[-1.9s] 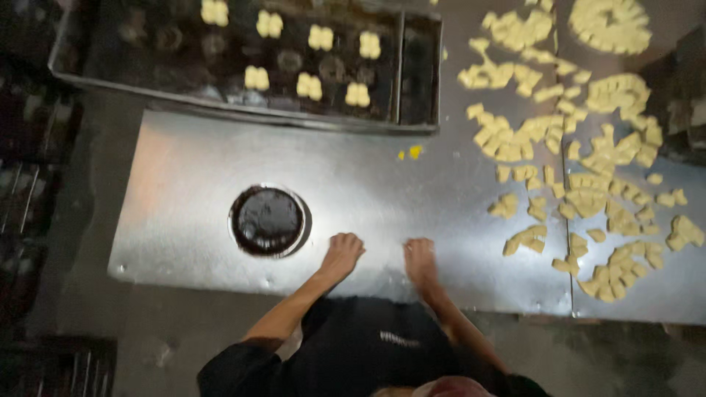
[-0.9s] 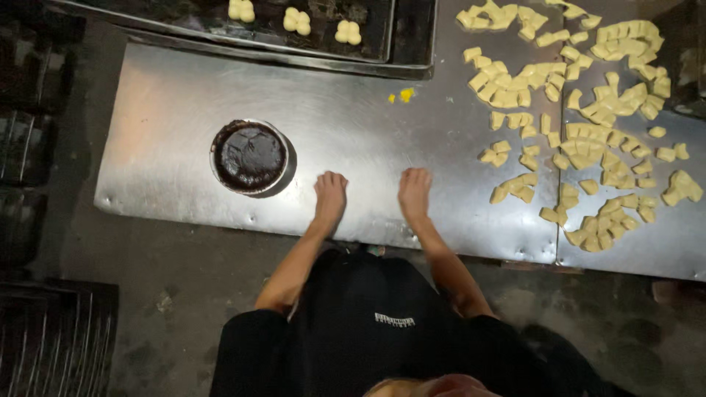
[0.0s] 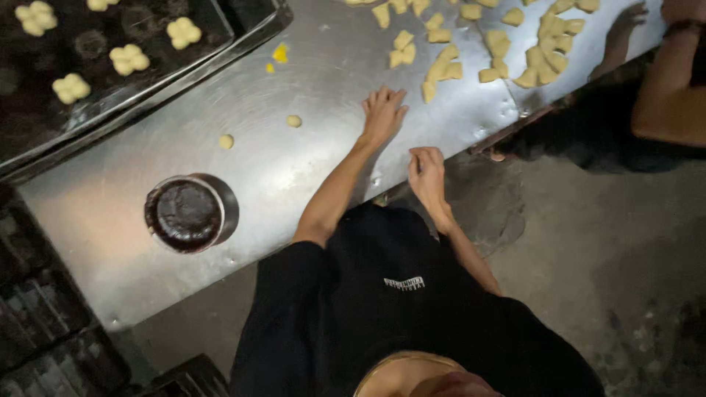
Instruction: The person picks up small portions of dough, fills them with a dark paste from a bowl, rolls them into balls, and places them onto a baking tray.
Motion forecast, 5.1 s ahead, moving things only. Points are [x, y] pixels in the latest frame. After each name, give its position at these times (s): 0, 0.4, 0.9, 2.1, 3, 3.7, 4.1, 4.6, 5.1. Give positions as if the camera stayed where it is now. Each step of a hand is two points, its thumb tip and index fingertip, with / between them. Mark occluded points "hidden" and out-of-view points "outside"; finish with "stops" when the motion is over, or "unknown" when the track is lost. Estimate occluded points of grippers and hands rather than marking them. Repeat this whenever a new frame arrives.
small pale dough piece: [428, 92] [409, 113] hidden hidden [233, 148] stops
small pale dough piece: [453, 71] [455, 69] hidden hidden hidden [313, 168] [256, 224] [193, 233] [209, 223]
left hand: [408, 110]/[406, 97] [403, 120]/[400, 120] [276, 177]/[267, 174] [269, 190]/[265, 192] [269, 133]/[258, 122] [304, 181]/[298, 170] [251, 244]/[242, 241] [192, 265]/[192, 254] [177, 248]/[177, 238]
right hand: [412, 160]/[410, 154] [452, 68]/[456, 55] [358, 135]/[363, 130] [383, 124]/[386, 124] [290, 174]/[284, 168] [310, 181]/[301, 169] [243, 231]/[237, 232] [175, 247]/[171, 250] [179, 226]/[179, 229]

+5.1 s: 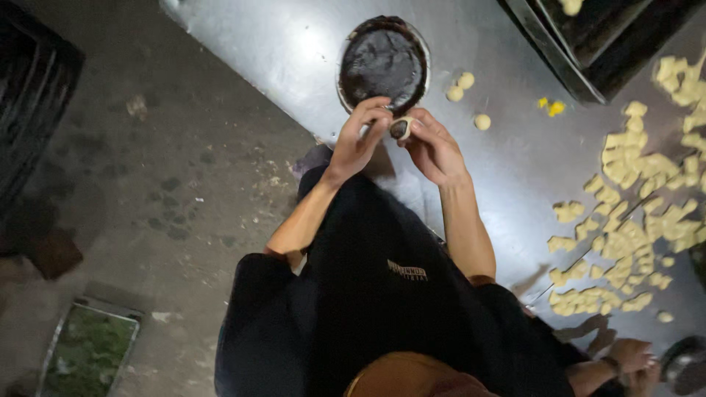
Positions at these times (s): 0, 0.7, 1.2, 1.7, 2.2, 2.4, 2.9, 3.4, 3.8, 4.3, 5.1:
small pale dough ball: [482, 122] [482, 122] [482, 122] [482, 122] [489, 122] [481, 130] [425, 162] [394, 159] [376, 108] [419, 145] [445, 225]
small pale dough piece: [402, 129] [484, 228] [480, 208] [464, 177] [476, 168] [481, 165] [494, 156] stops
left hand: [380, 118]/[389, 113] [479, 254]/[497, 238] [486, 233]/[494, 217] [484, 154]/[490, 140] [501, 131]/[510, 127] [490, 144]/[490, 137] [430, 185]/[427, 172] [384, 170]/[385, 163] [353, 128]/[353, 114] [410, 135]/[414, 120] [450, 236]/[456, 228]
right hand: [417, 122]/[408, 118] [490, 239]/[497, 237] [495, 224]/[500, 220] [481, 173]/[483, 171] [463, 194]/[466, 189] [486, 179]/[491, 177] [469, 189]/[479, 171] [410, 171]/[401, 160] [383, 115]/[377, 114] [443, 147]/[435, 141] [470, 261]/[475, 253]

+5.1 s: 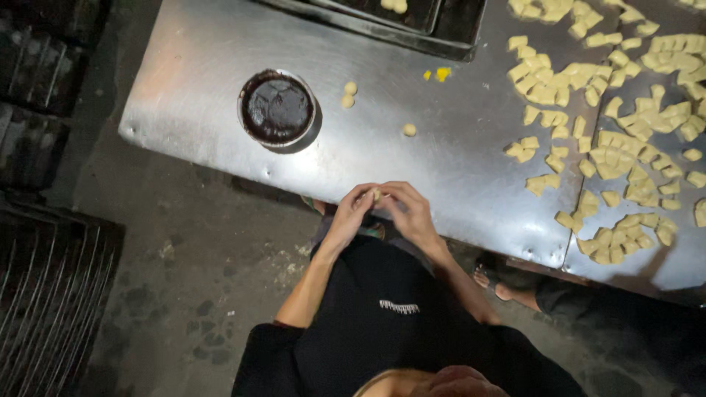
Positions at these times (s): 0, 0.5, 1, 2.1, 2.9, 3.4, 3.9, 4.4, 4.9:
small pale dough ball: [376, 195] [387, 148] hidden [401, 178] [420, 137] stops
small pale dough piece: [347, 100] [347, 100] hidden [335, 180] [352, 172] [296, 129] [310, 139] [354, 161] [411, 203]
left hand: [371, 194]/[378, 188] [363, 163]/[362, 148] [347, 116]/[349, 93] [330, 183]/[336, 177] [337, 170]/[331, 164] [272, 157]/[272, 154] [266, 147]/[262, 135] [326, 146]/[341, 138] [411, 205]/[421, 194]
right hand: [385, 200]/[383, 189] [387, 155]/[386, 150] [367, 165]/[369, 159] [394, 182]/[400, 170] [350, 170]/[344, 160] [283, 128]/[276, 123] [288, 123]/[285, 125] [363, 170]/[367, 147] [420, 206]/[425, 199]

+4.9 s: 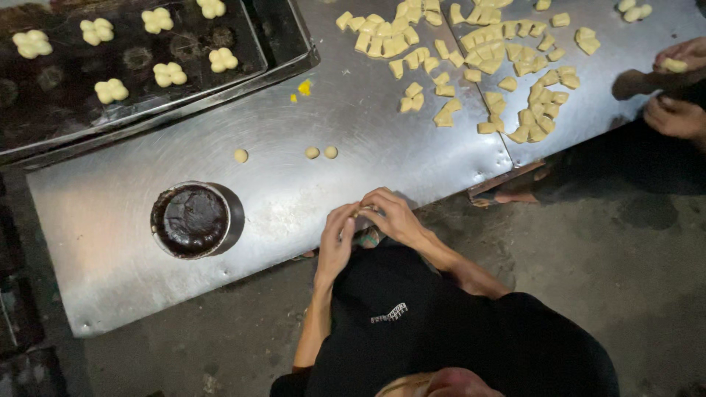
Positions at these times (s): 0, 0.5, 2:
small pale dough piece: [361, 210] [297, 210] hidden
left hand: [353, 219]/[356, 203] [291, 215]/[294, 210] [261, 261]/[257, 256]
right hand: [361, 214]/[361, 205] [297, 220]/[291, 204] [290, 202]/[289, 200]

